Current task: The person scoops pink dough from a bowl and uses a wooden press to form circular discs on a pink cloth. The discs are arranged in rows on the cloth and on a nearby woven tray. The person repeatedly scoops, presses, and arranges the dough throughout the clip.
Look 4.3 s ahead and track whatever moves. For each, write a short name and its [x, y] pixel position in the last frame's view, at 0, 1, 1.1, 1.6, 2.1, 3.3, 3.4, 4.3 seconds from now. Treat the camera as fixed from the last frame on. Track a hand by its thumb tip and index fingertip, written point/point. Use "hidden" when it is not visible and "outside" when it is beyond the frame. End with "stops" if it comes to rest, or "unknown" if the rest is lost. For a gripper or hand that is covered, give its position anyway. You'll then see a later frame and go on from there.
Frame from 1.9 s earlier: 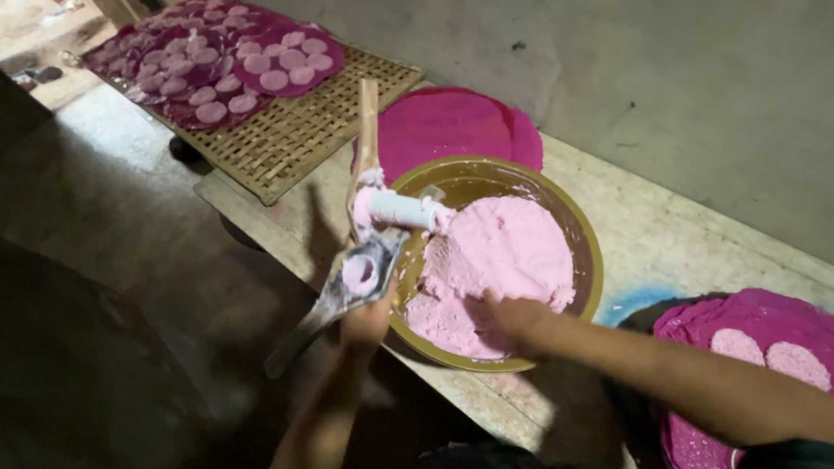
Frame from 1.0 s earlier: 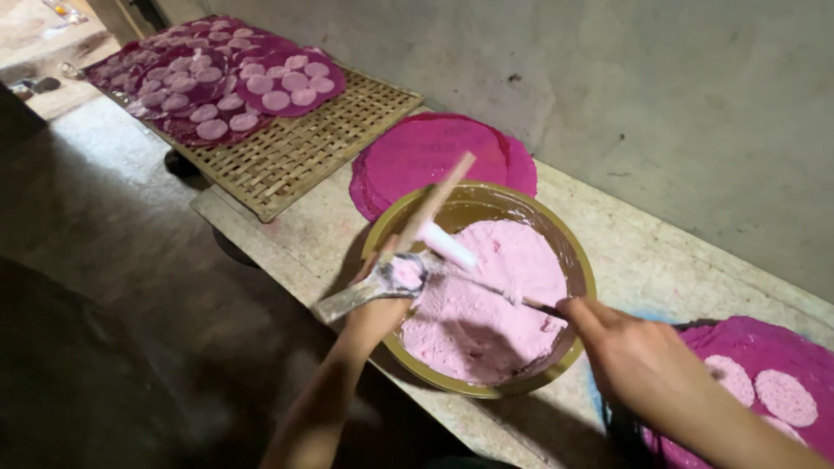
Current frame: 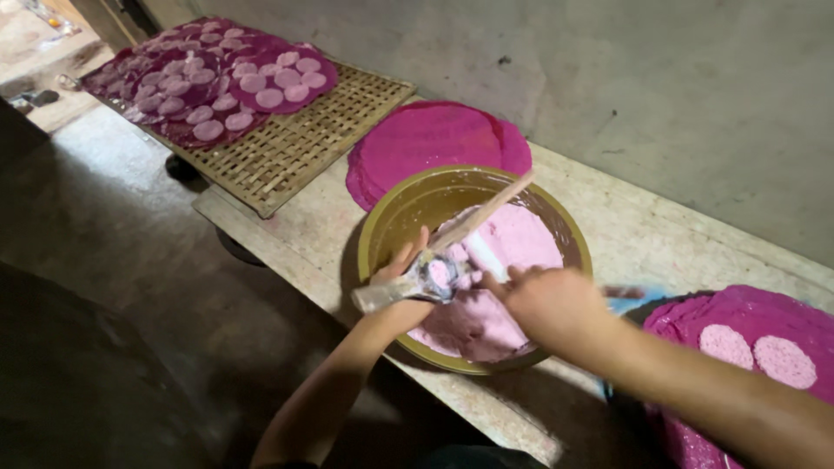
wooden dough press with brass barrel: [439, 267] [696, 446] outside outside outside outside outside outside
wooden-handled spatula knife: [547, 284] [458, 284] stops
round dark tray covered with pink cloth: [743, 378] [743, 378] [743, 378] [743, 378] outside [822, 386] outside outside
thin white ring mold: outside outside outside outside outside [721, 415] outside outside
left hand: [452, 274]/[424, 230] outside/[636, 431] outside/[681, 463] outside outside/[698, 466] [674, 407]/[673, 387] [706, 455]/[704, 430] outside
right hand: [515, 304]/[485, 275] outside/[830, 318] outside outside outside outside outside outside

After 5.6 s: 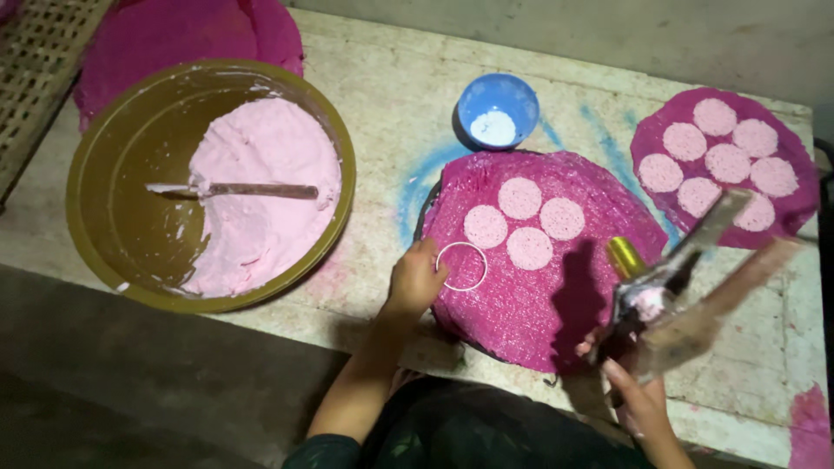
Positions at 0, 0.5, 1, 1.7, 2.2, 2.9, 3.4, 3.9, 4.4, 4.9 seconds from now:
wooden dough press with brass barrel: [654, 310] [495, 277] [460, 239] [466, 234] [476, 238] [542, 229] [648, 278] [673, 293] [694, 310] [681, 284]
thin white ring mold: [461, 267] [456, 263] [456, 263] [456, 263] [456, 263] [456, 263] [467, 264] [499, 271] [517, 286] [481, 249]
left hand: [442, 262]/[435, 252] [376, 189]/[447, 161] [367, 185]/[379, 184] [387, 170]/[399, 173] [393, 179]/[408, 180] [458, 268]/[442, 209] [473, 293]/[462, 232] [505, 304]/[488, 238] [520, 310]/[501, 247] [440, 292]/[417, 260]
right hand: [608, 366]/[607, 333] [548, 279]/[526, 323] [495, 242]/[510, 289] [501, 246]/[509, 265] [511, 246]/[524, 277] [588, 272]/[546, 277] [672, 329]/[616, 314] [698, 348]/[637, 327] [714, 366]/[655, 342] [705, 335]/[638, 316]

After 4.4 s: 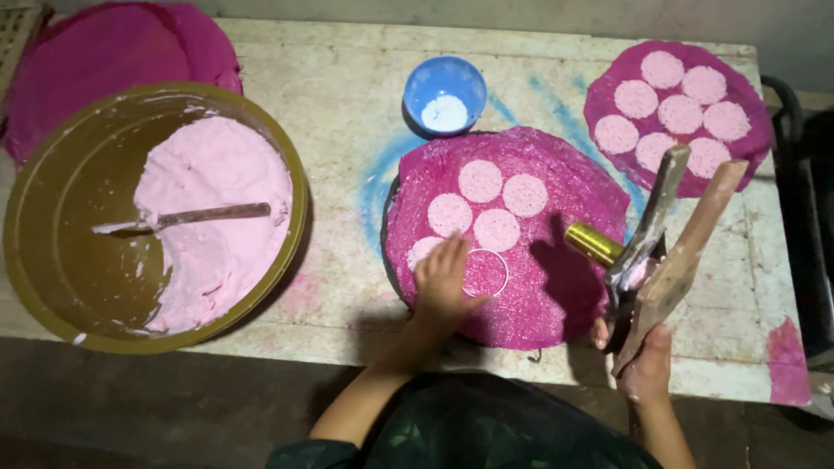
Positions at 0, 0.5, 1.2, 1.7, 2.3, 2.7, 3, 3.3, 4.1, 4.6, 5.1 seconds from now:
wooden dough press with brass barrel: [648, 276] [633, 252] [451, 234] [439, 237] [435, 236] [482, 192] [515, 466] outside [20, 253] [25, 247] [17, 258]
wooden-handled spatula knife: [184, 219] [184, 219] [184, 219] [184, 219] [184, 219] [184, 219] [184, 219] [184, 219] [184, 219] [158, 187] [215, 257]
thin white ring mold: [483, 274] [442, 234] stops
left hand: [487, 297]/[460, 238] [410, 291]/[382, 262] [356, 178]/[377, 185] [359, 197]/[371, 209] [361, 193]/[369, 206] [468, 223]/[472, 192] outside/[559, 466] outside/[482, 461] [86, 321]/[104, 300] [63, 251]/[49, 242] [60, 255]/[66, 248]
right hand: [670, 329]/[617, 312] [658, 301]/[599, 289] [491, 224]/[512, 266] [471, 231]/[494, 253] [468, 236]/[485, 252] [543, 218]/[553, 208] outside/[566, 410] outside/[563, 447] outside [172, 198]/[168, 174] [222, 272]/[188, 255]

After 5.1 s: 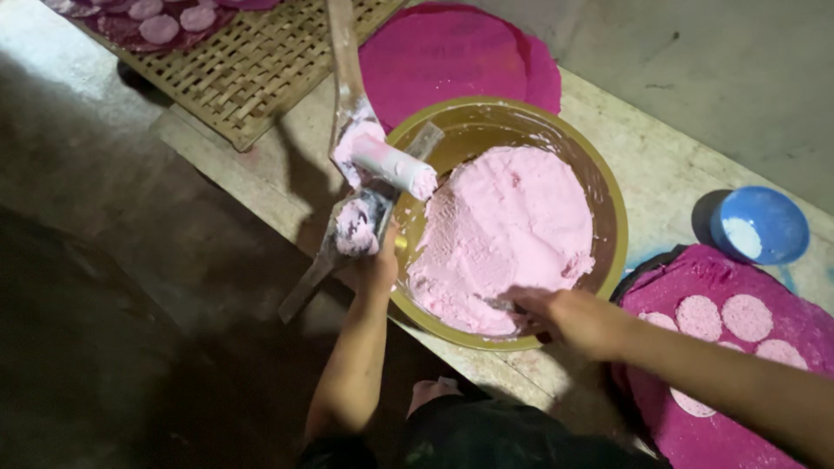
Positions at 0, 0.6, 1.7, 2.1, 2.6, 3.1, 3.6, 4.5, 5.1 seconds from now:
wooden dough press with brass barrel: [358, 208] [443, 222] [459, 208] [459, 211] [468, 251] [435, 218] [398, 175] outside outside
wooden-handled spatula knife: [528, 310] [606, 273] [553, 290] [572, 292] [650, 319] [619, 293] [506, 303] [501, 321] [501, 321]
left hand: [391, 226]/[392, 220] [458, 237]/[457, 220] [477, 225]/[453, 170] [463, 226]/[435, 166] [476, 264]/[466, 213] [451, 232]/[426, 186] [416, 194]/[363, 148] outside outside
right hand: [537, 331]/[506, 294] [653, 303]/[620, 287] [566, 313]/[550, 274] [583, 307]/[562, 273] [640, 346]/[602, 294] [620, 312]/[588, 276] [524, 325]/[507, 291] outside outside

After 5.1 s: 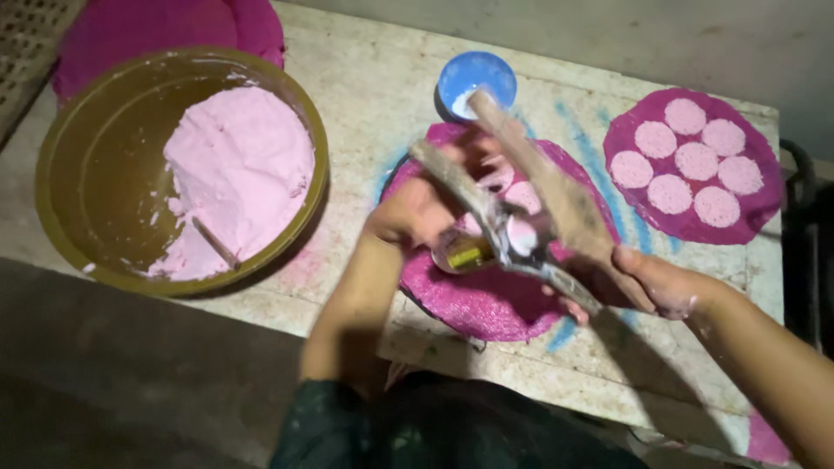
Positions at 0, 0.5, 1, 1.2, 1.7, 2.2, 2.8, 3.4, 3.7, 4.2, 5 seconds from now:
wooden dough press with brass barrel: [532, 232] [482, 226] [472, 221] [482, 222] [522, 222] [603, 257] [634, 275] [649, 281] [652, 272] [647, 270] [626, 272]
round dark tray covered with pink cloth: [499, 232] [499, 232] [499, 232] [499, 232] [499, 232] [499, 232] [499, 232] [499, 232] [496, 237] [498, 233] [468, 219]
thin white ring mold: [443, 244] [443, 244] [443, 244] [443, 244] [443, 244] [457, 251] [456, 255] [496, 287] stops
left hand: [477, 233]/[522, 175] [390, 156]/[407, 154] [385, 146]/[402, 151] [400, 150]/[425, 147] [436, 264]/[442, 244] [464, 280]/[445, 218] [463, 280]/[445, 225] [471, 298]/[432, 240] [417, 284]/[372, 251] [405, 258]/[388, 236] [401, 231]/[398, 213]
right hand: [617, 252]/[552, 287] [529, 234]/[528, 280] [512, 233]/[518, 275] [518, 233]/[513, 274] [563, 253]/[529, 271] [637, 309]/[574, 285] [667, 329]/[595, 302] [680, 340]/[610, 304] [679, 333]/[611, 294] [672, 330]/[603, 289] [650, 329]/[586, 298]

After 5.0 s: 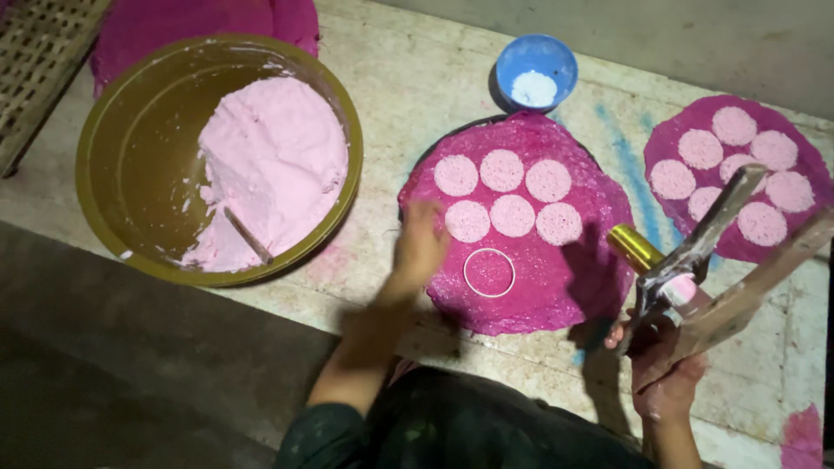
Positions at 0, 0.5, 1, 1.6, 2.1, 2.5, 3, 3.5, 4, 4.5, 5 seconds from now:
wooden dough press with brass barrel: [684, 294] [638, 274] [499, 259] [459, 247] [456, 234] [475, 246] [461, 234] [568, 243] [618, 274] [649, 287] [657, 308]
thin white ring mold: [489, 272] [455, 268] [449, 262] [449, 262] [449, 262] [449, 262] [449, 262] [459, 264] [470, 270] [508, 268] [530, 274]
left hand: [443, 234]/[441, 216] [437, 263]/[428, 253] [384, 184]/[431, 170] [372, 201]/[385, 205] [367, 175]/[382, 185] [387, 190]/[401, 194] [376, 174]/[395, 180] [470, 298]/[449, 235] [478, 296]/[456, 241] [510, 299]/[488, 235] [552, 299]/[516, 223]
right hand: [711, 358]/[636, 316] [667, 339]/[605, 302] [550, 260]/[539, 302] [498, 252]/[517, 288] [488, 244]/[499, 256] [504, 247]/[520, 276] [498, 242]/[503, 258] [601, 295]/[565, 285] [648, 324]/[600, 308] [675, 339]/[621, 317] [678, 360]/[636, 329]

